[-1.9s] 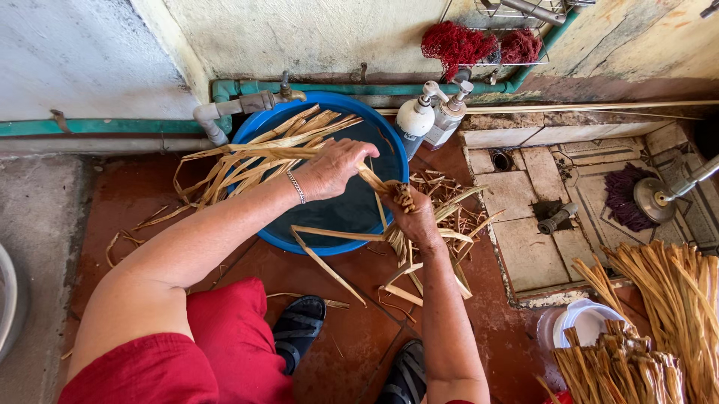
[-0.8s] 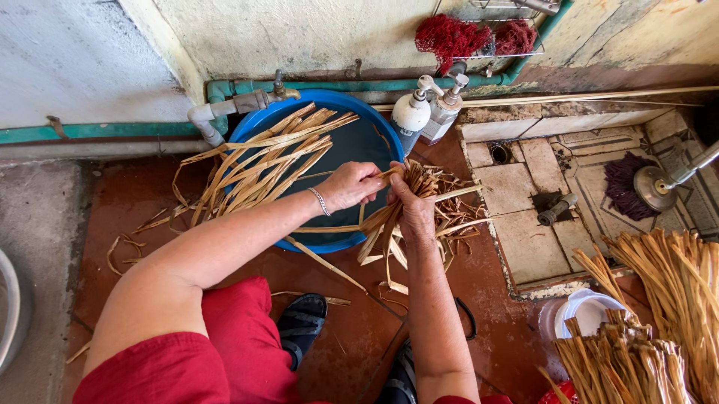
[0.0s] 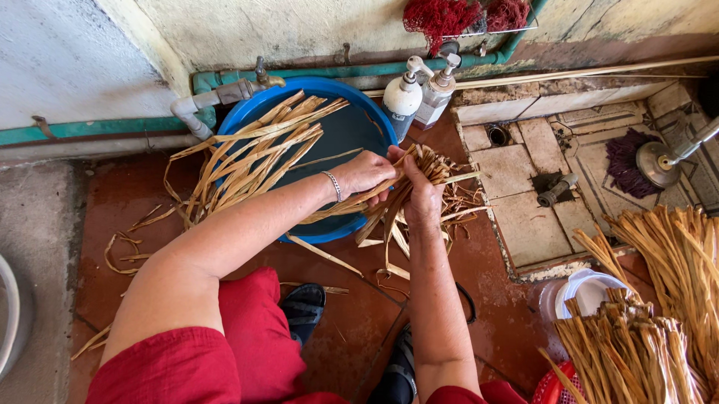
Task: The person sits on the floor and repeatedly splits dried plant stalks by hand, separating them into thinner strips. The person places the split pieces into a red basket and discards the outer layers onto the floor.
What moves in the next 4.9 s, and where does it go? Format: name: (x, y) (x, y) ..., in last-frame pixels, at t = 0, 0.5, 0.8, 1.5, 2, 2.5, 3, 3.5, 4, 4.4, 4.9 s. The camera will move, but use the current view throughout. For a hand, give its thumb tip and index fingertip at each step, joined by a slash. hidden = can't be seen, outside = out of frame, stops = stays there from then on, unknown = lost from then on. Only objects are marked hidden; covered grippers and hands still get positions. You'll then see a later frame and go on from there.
bundle of dried stalks: (409, 189) (436, 175) (448, 177) (515, 215) (564, 249) (502, 221) (423, 185) (409, 188) (416, 187) (442, 179) (485, 199)
dried stalk strip: (348, 204) (360, 222) (357, 227) (445, 222) (459, 246) (440, 199) hidden hidden hidden hidden hidden
dried stalk strip: hidden hidden hidden hidden hidden hidden (297, 160) (369, 180) (328, 216) (399, 193) (421, 201)
left hand: (397, 170)/(397, 182) (407, 180)/(402, 196) (407, 188)/(401, 206) (378, 233)/(364, 247) (328, 240)/(310, 253) (291, 216)/(290, 219) (301, 168)/(298, 164) (370, 183)/(373, 186) (407, 168)/(408, 179) (406, 181)/(399, 203) (387, 205)/(379, 224)
right hand: (408, 157)/(402, 153) (436, 148)/(429, 153) (464, 146)/(458, 151) (577, 199)/(574, 200) (645, 244)/(640, 241) unknown

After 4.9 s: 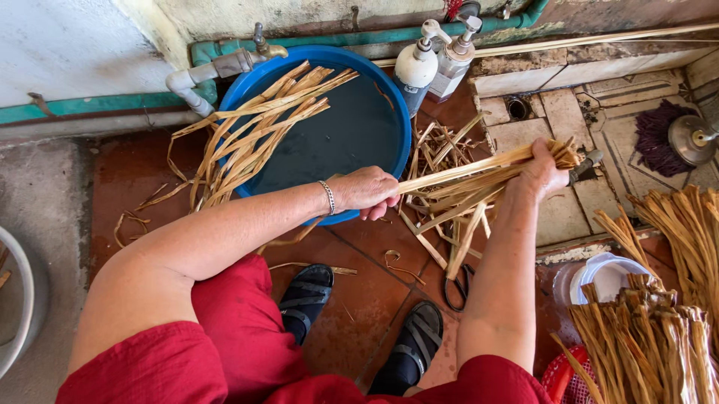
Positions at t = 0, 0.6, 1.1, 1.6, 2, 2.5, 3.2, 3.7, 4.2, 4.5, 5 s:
bundle of dried stalks: (500, 177) (584, 219) (550, 155) (412, 170) (422, 169) (430, 166) (494, 176) (555, 199) (550, 161) (405, 159) (388, 167)
dried stalk strip: (433, 180) (465, 204) (417, 165) hidden hidden hidden hidden hidden hidden hidden hidden
dried stalk strip: hidden hidden hidden (277, 124) (369, 159) (336, 170) (421, 172) (436, 187) (411, 173) hidden hidden
dried stalk strip: hidden hidden hidden hidden hidden hidden hidden hidden hidden (206, 175) (219, 161)
left hand: (396, 185)/(388, 204) (316, 200)/(304, 212) (279, 175)/(281, 177) (300, 130)/(299, 127) (374, 165)/(372, 165) (408, 148)/(405, 164) (386, 175)/(377, 193) (335, 193)/(322, 207) (286, 195)/(281, 195) (291, 157)/(288, 157) (298, 124)/(297, 124)
right hand: (540, 138)/(545, 139) (666, 197)/(662, 204) (600, 110)/(603, 117) (407, 136)/(416, 140) (426, 131)/(423, 129) (423, 136)/(428, 135) (527, 135)/(537, 136) (623, 176)/(632, 180) (587, 121)/(604, 124) (386, 136)/(398, 123) (366, 151)/(370, 147)

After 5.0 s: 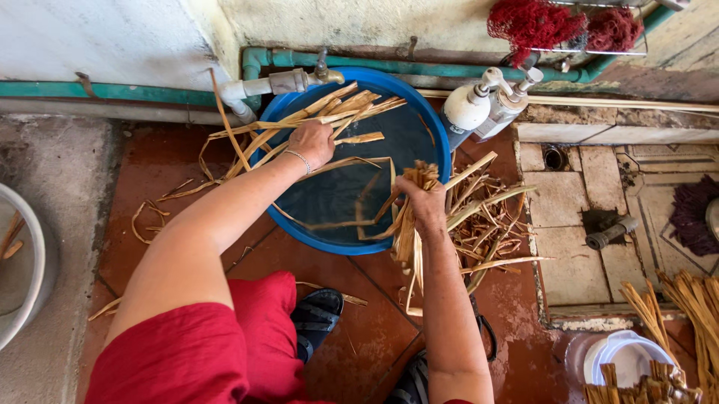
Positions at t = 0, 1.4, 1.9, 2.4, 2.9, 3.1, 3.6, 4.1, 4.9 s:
bundle of dried stalks: (416, 200) (468, 209) (517, 228) (557, 243) (607, 275) (611, 259) (414, 205) (413, 194) (452, 209)
dried stalk strip: (247, 163) (317, 205) (425, 214) (445, 226) (482, 246) (480, 223) hidden hidden hidden
dried stalk strip: (343, 140) (343, 140) (343, 140) (343, 140) (343, 140) (343, 140) (324, 151) (360, 140) (384, 226)
left hand: (332, 138)/(331, 138) (430, 193)/(420, 213) (416, 215)/(403, 233) (392, 229)/(380, 246) (333, 229)/(324, 241) (317, 208)/(313, 211) (316, 169)/(326, 165) (371, 148)/(374, 139) (438, 182)/(429, 199)
right hand: (397, 179)/(401, 176) (486, 174)/(500, 172) (557, 194)/(575, 194) (611, 215)/(631, 218) (682, 267)/(705, 282) (692, 231)/(700, 241) (389, 180)/(395, 171) (391, 180)/(397, 164) (455, 172)/(462, 170)

